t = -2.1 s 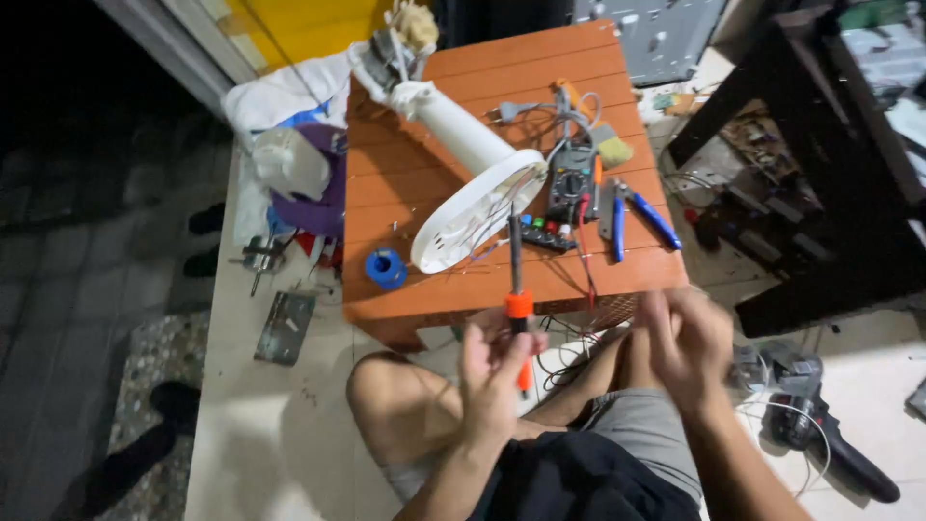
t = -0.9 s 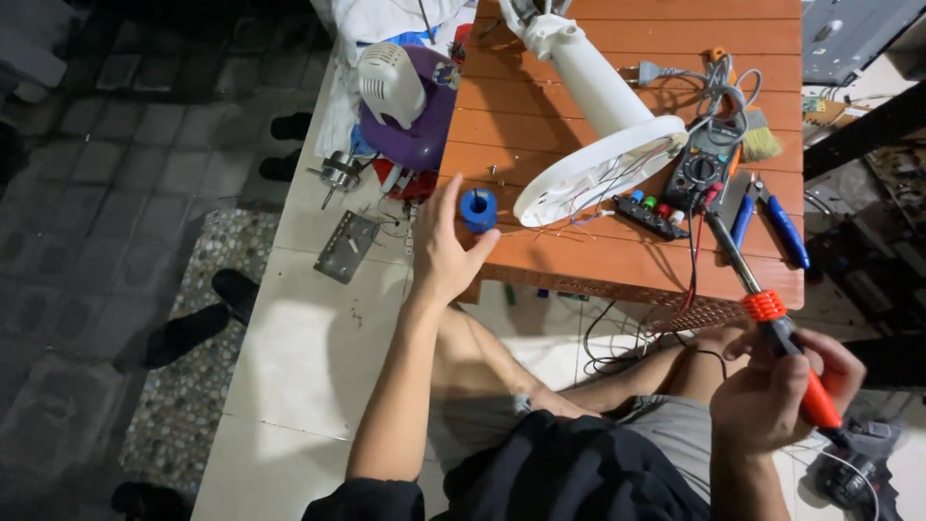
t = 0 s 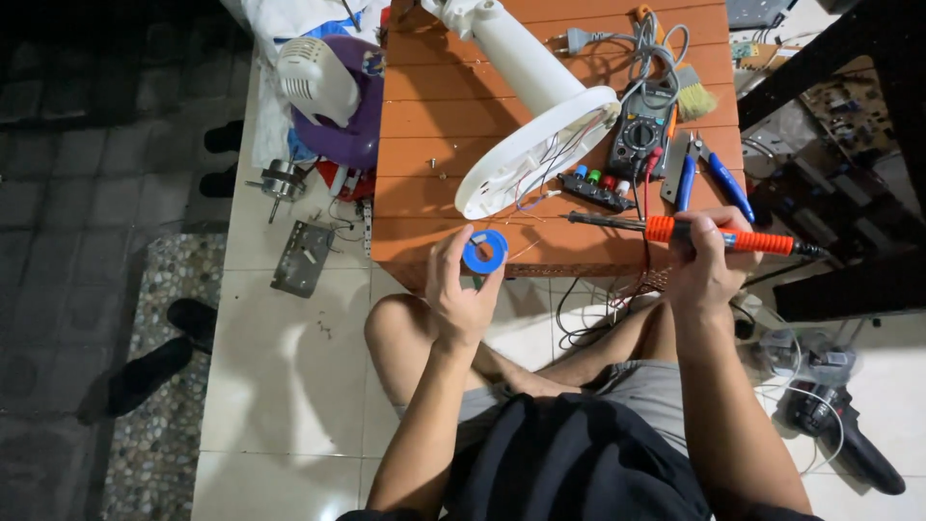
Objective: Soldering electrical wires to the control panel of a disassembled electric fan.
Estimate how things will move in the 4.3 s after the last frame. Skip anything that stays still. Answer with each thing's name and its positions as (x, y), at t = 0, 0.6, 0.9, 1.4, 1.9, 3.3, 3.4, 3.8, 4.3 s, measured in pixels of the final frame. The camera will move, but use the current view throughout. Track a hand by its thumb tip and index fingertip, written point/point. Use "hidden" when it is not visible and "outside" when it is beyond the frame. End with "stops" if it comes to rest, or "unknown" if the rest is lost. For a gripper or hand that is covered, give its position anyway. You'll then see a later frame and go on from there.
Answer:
orange and black soldering iron: (666, 230) (655, 233) (651, 233) (646, 237) (647, 237) (655, 237) (650, 238) (644, 243) (641, 242)
right hand: (700, 218)/(685, 224) (691, 224)/(670, 226) (683, 224)/(663, 225) (671, 230)/(661, 218) (669, 231)/(659, 220) (667, 255)/(670, 232) (666, 257)/(667, 235) (657, 262)/(658, 244) (654, 260)/(653, 243)

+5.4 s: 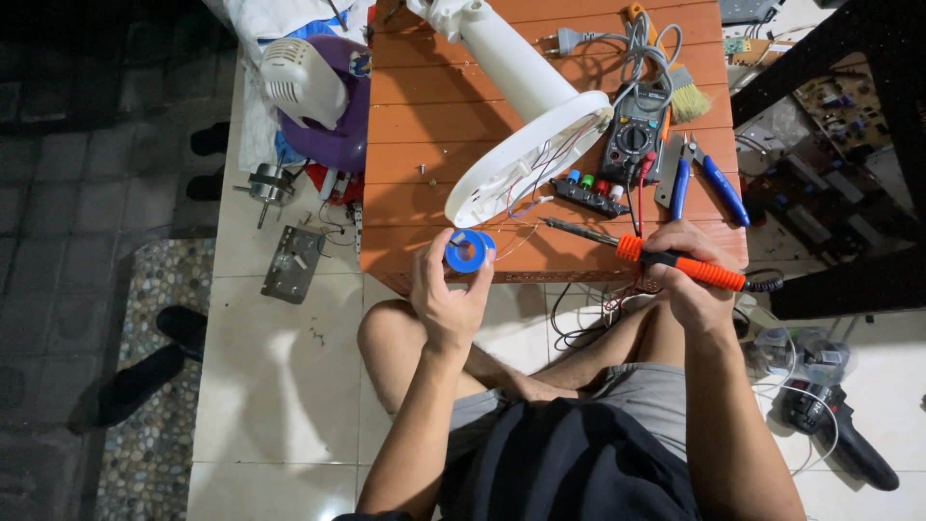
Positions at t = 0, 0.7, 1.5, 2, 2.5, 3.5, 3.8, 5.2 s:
orange and black soldering iron: (635, 250) (637, 251) (744, 235) (881, 198) outside outside outside hidden
blue solder wire spool: (467, 250) (468, 251) (465, 259) (359, 384) (412, 370) (554, 333) (550, 411) (569, 329)
left hand: (488, 250)/(449, 232) (489, 250)/(449, 231) (486, 260)/(446, 240) (366, 381)/(352, 378) unknown
right hand: (648, 268)/(649, 248) (653, 267)/(653, 245) (798, 257)/(774, 229) outside/(884, 214) outside outside outside (853, 193)/(820, 183)

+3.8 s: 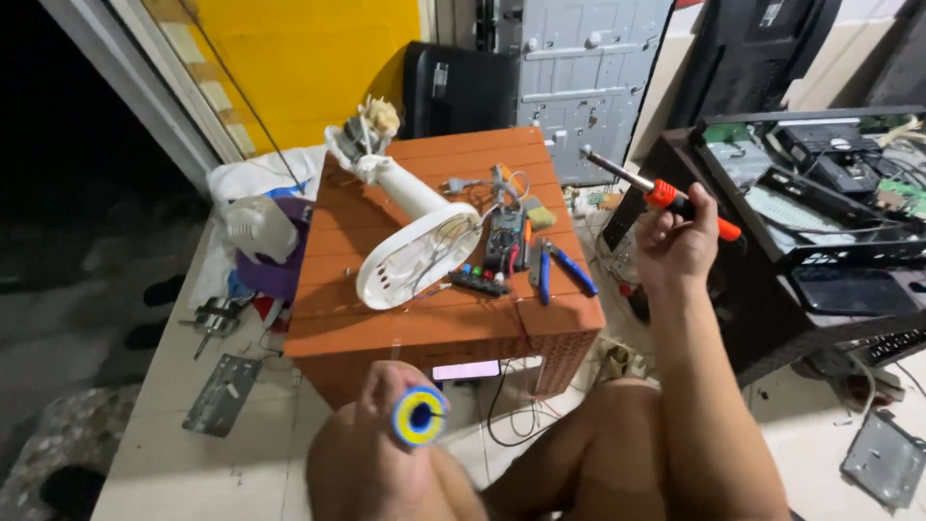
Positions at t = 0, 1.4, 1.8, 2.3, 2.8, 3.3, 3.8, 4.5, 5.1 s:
orange and black soldering iron: (664, 195) hidden (555, 285) (515, 297) stops
blue solder wire spool: (420, 415) (433, 345) (402, 323) (401, 330) stops
left hand: (393, 381)/(412, 402) (447, 325)/(443, 336) (410, 300)/(410, 311) (405, 313)/(405, 319) stops
right hand: (695, 190)/(680, 216) (651, 260)/(632, 257) (556, 281)/(578, 278) (532, 285)/(530, 287) stops

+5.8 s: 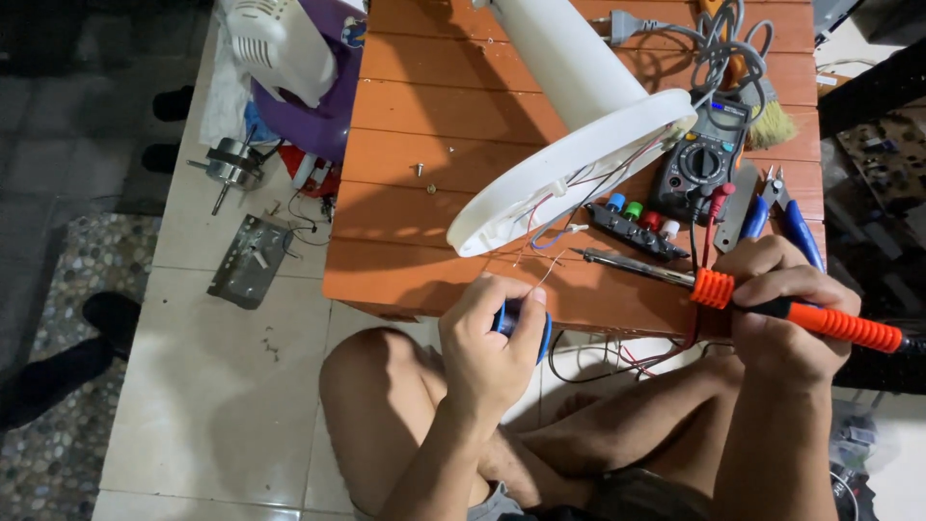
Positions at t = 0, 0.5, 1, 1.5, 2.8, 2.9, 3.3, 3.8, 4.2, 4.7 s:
orange and black soldering iron: (718, 289) (712, 292) (709, 293) (709, 293) (706, 294) (705, 294) stops
right hand: (746, 320)/(744, 297) (740, 327)/(736, 300) (739, 327)/(730, 304) (740, 328)/(730, 303) (731, 321)/(728, 301) (735, 328)/(727, 303) (733, 327)/(725, 305) stops

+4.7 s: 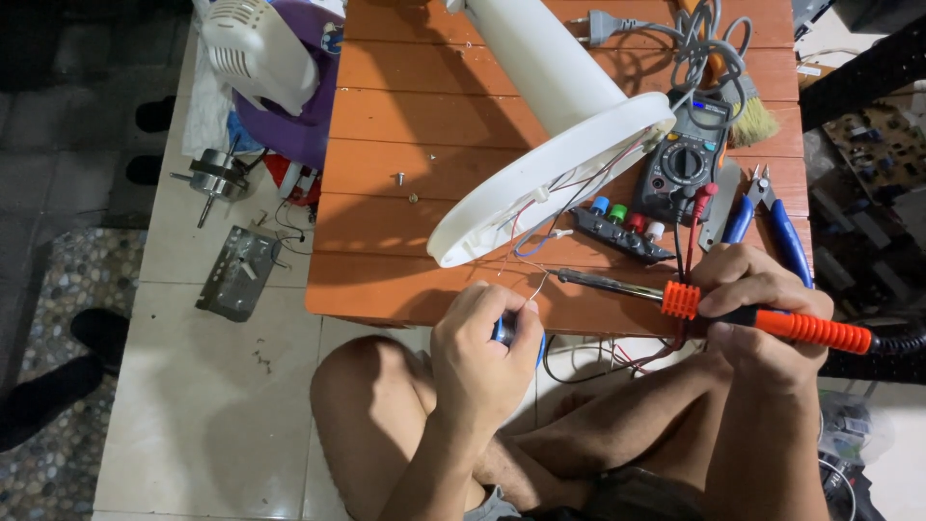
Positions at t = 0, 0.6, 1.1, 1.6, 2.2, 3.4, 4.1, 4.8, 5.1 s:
orange and black soldering iron: (686, 301) (685, 301) (700, 302) (842, 306) (717, 240) (706, 253) (747, 287) (711, 259) (704, 265)
blue solder wire spool: (514, 334) (459, 368) (407, 287) stops
black switch panel with colored buttons: (621, 232) (621, 232) (621, 232) (621, 232) (621, 232) (623, 240) (631, 255) (632, 248) (620, 248)
thin fan lead wires: (522, 253) (522, 253) (522, 253) (522, 253) (540, 240) (571, 261) stops
left hand: (524, 304)/(520, 320) (473, 337)/(473, 339) (406, 254)/(378, 224) (521, 306)/(555, 268) (516, 277)/(524, 267) (592, 296)/(588, 293) (579, 285)/(578, 288) (582, 288)/(579, 290) (590, 289)/(583, 286)
right hand: (717, 330)/(708, 310) (713, 331)/(707, 309) (725, 331)/(717, 316) (823, 375)/(834, 312) (683, 281)/(691, 251) (685, 284)/(679, 261) (671, 301)/(703, 288) (638, 285)/(677, 264) (646, 294)/(671, 271)

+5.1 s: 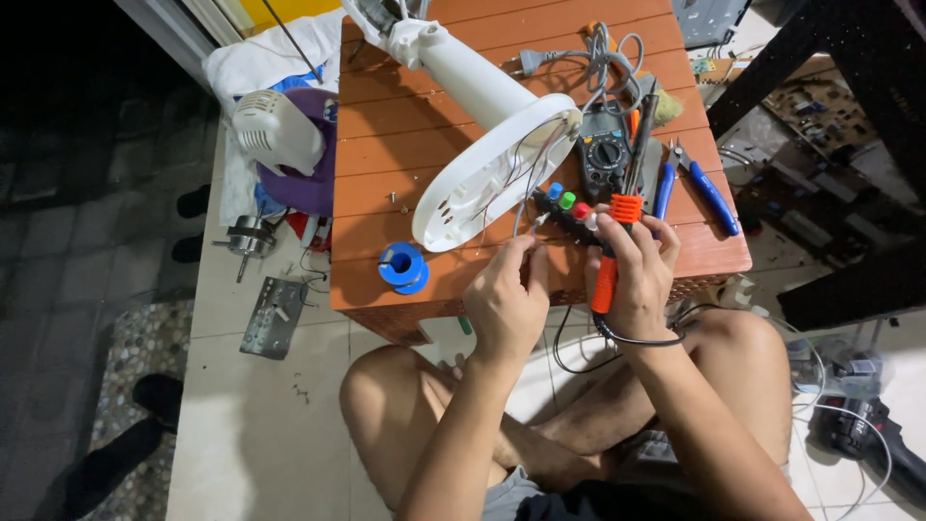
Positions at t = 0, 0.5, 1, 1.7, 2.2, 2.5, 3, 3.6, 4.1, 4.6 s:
orange and black soldering iron: (625, 210) (622, 213) (625, 211) (634, 211) (655, 214) (646, 209) (651, 208) (720, 337) (668, 333) (658, 321)
thin fan lead wires: (519, 229) (535, 230) (547, 187) (545, 194) stops
left hand: (543, 246)/(537, 245) (567, 249)/(557, 257) (558, 237)/(570, 232) (591, 237)/(588, 232) (578, 239)/(577, 240) (577, 243)/(575, 245) (568, 246)/(570, 248) (573, 242)/(572, 245) (576, 249)/(574, 251) (577, 250)/(573, 252)
right hand: (593, 246)/(597, 217) (604, 246)/(600, 220) (603, 248)/(604, 215) (614, 236)/(606, 211) (603, 243)/(633, 216) (597, 239)/(624, 209) (600, 243)/(632, 206) (745, 391)/(758, 356) (680, 374)/(684, 342) (673, 357)/(679, 331)

